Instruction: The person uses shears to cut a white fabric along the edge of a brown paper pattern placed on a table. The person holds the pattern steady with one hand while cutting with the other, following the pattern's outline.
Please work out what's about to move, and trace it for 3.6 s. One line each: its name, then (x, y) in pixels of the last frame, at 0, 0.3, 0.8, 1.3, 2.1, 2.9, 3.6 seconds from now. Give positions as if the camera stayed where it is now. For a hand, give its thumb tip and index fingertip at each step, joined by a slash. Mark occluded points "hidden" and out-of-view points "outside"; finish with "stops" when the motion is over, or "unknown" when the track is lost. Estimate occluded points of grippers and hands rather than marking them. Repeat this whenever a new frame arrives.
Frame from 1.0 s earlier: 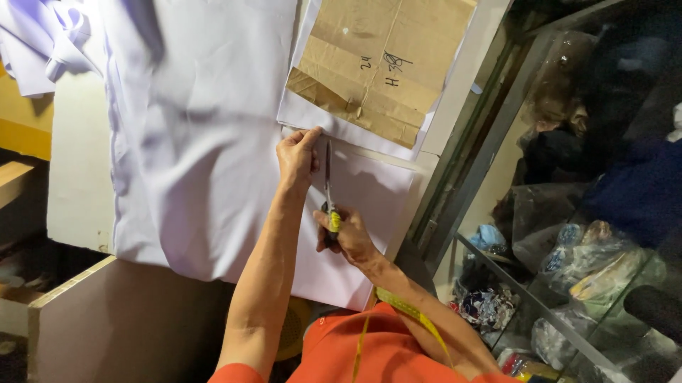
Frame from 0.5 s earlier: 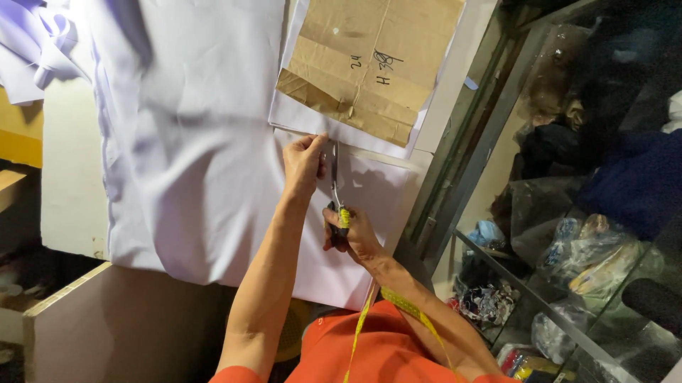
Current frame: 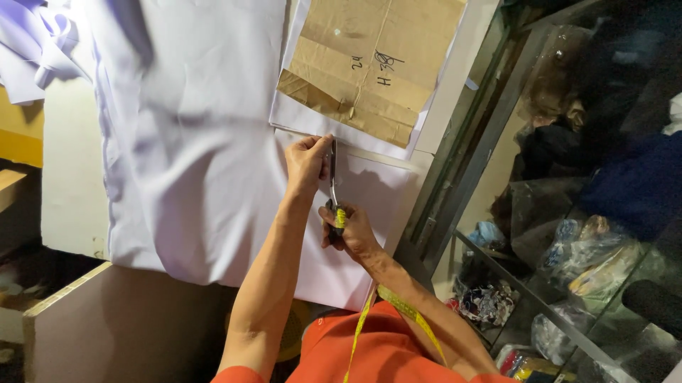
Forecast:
yellow-handled shears: (335, 197) (334, 197) (332, 197) (353, 205) (504, 103) (540, 88) outside
left hand: (329, 137)/(330, 146) (329, 137)/(329, 146) (329, 137)/(328, 145) (332, 138)/(330, 146) (329, 137)/(328, 148) (322, 144)/(327, 153) (344, 110)/(318, 128)
right hand: (318, 208)/(325, 218) (317, 207)/(324, 218) (315, 206)/(323, 217) (338, 220)/(345, 231) (491, 128)/(519, 114) (526, 123)/(551, 108) outside

